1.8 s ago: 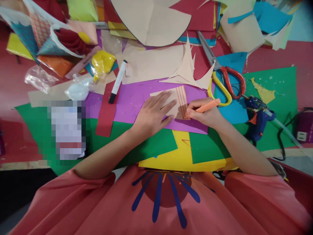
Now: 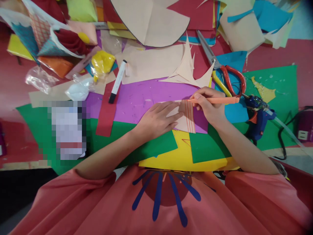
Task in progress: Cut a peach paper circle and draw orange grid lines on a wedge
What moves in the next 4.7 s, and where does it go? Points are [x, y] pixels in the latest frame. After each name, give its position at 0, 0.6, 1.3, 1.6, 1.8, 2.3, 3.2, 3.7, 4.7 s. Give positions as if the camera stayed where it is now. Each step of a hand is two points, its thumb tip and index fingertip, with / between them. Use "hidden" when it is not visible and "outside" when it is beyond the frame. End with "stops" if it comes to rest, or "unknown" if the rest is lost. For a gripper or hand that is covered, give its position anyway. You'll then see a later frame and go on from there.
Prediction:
peach paper wedge with orange lines: [182, 116] [181, 114] [179, 107] [180, 107] [180, 107] [179, 106] [177, 103] stops
orange marker: [215, 101] [206, 101] [207, 102] [206, 102] [206, 102] [210, 101] [204, 103] [209, 102] [209, 103]
left hand: [176, 121]/[183, 115] [175, 119]/[183, 112] [175, 118]/[180, 105] [176, 119]/[179, 105] [176, 118]/[179, 105] [175, 117]/[178, 104] [174, 116]/[177, 102] [173, 116]/[177, 102] [173, 114]/[176, 99]
right hand: [192, 94]/[191, 100] [186, 97]/[187, 102] [186, 98]/[188, 103] [186, 98]/[188, 103] [185, 98]/[188, 104] [188, 97]/[190, 104] [183, 101]/[184, 105] [185, 100]/[187, 107] [185, 100]/[189, 108]

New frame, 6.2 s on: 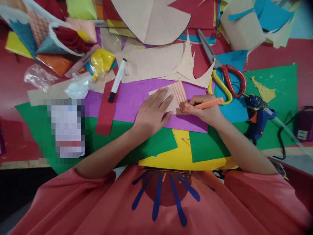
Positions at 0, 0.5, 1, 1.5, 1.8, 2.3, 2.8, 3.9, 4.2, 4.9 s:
peach paper wedge with orange lines: [174, 99] [175, 98] [179, 106] [183, 116] [183, 116] [183, 116] [183, 116] [183, 108] [183, 108] [181, 104]
orange marker: [205, 105] [205, 105] [214, 99] [209, 101] [208, 101] [208, 100] [210, 100] [206, 100] stops
left hand: [171, 112]/[174, 96] [171, 112]/[175, 96] [173, 116]/[179, 104] [177, 123]/[183, 114] [176, 123]/[183, 115] [177, 123]/[183, 115] [178, 123]/[181, 110] [175, 118]/[180, 106] [175, 118]/[179, 106] [172, 115]/[178, 101]
right hand: [183, 105]/[191, 112] [182, 106]/[194, 114] [191, 93]/[191, 99] [188, 95]/[191, 103] [187, 96]/[191, 104] [187, 95]/[192, 104] [187, 97]/[192, 104] [184, 98]/[187, 104] [185, 98]/[188, 106] [186, 97]/[189, 102]

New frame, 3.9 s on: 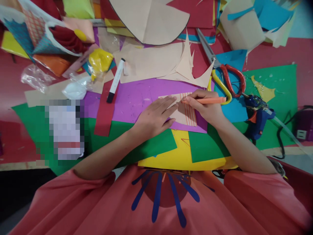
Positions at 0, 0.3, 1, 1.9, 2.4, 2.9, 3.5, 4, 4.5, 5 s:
peach paper wedge with orange lines: [182, 108] [182, 108] [181, 104] [180, 101] [179, 103] [180, 102] [178, 97] stops
right hand: [184, 98]/[186, 105] [184, 98]/[187, 106] [185, 97]/[188, 102] [187, 96]/[192, 104] [186, 97]/[189, 102] [184, 101]/[191, 108] [185, 98]/[189, 105] [183, 101]/[190, 108] [183, 103]/[195, 110] [182, 106]/[198, 111]

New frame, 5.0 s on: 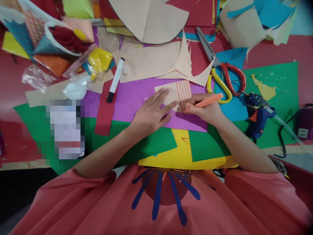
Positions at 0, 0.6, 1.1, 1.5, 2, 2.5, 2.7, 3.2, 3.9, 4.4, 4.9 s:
peach paper wedge with orange lines: [178, 96] [185, 113] [186, 115] [187, 115] [187, 115] [187, 115] [185, 109] [184, 107] [184, 108] [181, 101] [181, 100]
orange marker: [205, 103] [216, 97] [209, 99] [208, 99] [208, 99] [214, 100] [216, 100] [205, 99] [207, 100] [204, 100] [204, 100]
left hand: [171, 113]/[179, 102] [175, 123]/[180, 115] [177, 126]/[182, 116] [177, 126]/[182, 116] [177, 125]/[182, 116] [178, 126]/[182, 117] [176, 122]/[180, 111] [174, 118]/[180, 109] [174, 118]/[179, 109] [173, 116]/[177, 104] [173, 115]/[177, 104]
right hand: [182, 104]/[198, 110] [196, 88]/[193, 94] [187, 95]/[191, 103] [185, 96]/[192, 104] [184, 96]/[193, 104] [188, 98]/[195, 106] [194, 92]/[193, 98] [187, 93]/[187, 99] [187, 97]/[188, 103] [186, 95]/[186, 101] [185, 97]/[186, 103]

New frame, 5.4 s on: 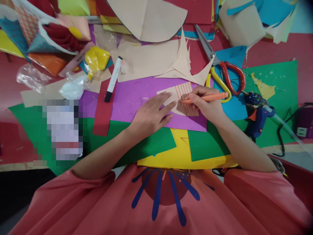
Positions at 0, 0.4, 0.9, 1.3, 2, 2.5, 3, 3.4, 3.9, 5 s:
peach paper wedge with orange lines: [179, 100] [179, 100] [179, 99] [179, 99] [186, 114] [187, 114] [187, 114] [187, 114] [184, 107] [182, 102]
left hand: [172, 115]/[176, 104] [172, 114]/[176, 104] [172, 115]/[176, 104] [173, 115]/[176, 104] [175, 124]/[180, 116] [175, 124]/[181, 116] [175, 123]/[181, 116] [174, 124]/[181, 117] [173, 118]/[179, 110] [172, 116]/[178, 108]
right hand: [187, 94]/[190, 103] [186, 99]/[190, 106] [187, 103]/[194, 112] [187, 108]/[191, 114] [191, 89]/[189, 98] [189, 93]/[186, 100] [189, 94]/[186, 101] [187, 97]/[188, 105] [187, 95]/[186, 101] [188, 96]/[185, 102]

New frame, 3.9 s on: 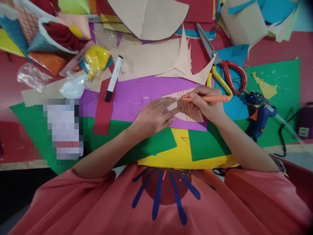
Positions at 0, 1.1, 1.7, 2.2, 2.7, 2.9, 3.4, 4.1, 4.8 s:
peach paper wedge with orange lines: [185, 106] [183, 102] [182, 101] [181, 98] [180, 98] [180, 98] [180, 98] [180, 98] [186, 103]
orange marker: [207, 99] [209, 99] [205, 100] [209, 100] [205, 101] [205, 101] [205, 101] [205, 102] [216, 97]
right hand: [188, 94]/[187, 101] [189, 95]/[186, 102] [185, 99]/[185, 106] [189, 96]/[189, 104] [185, 98]/[187, 106] [185, 100]/[189, 109] [185, 98]/[189, 106] [185, 104]/[193, 113] [196, 88]/[193, 98]

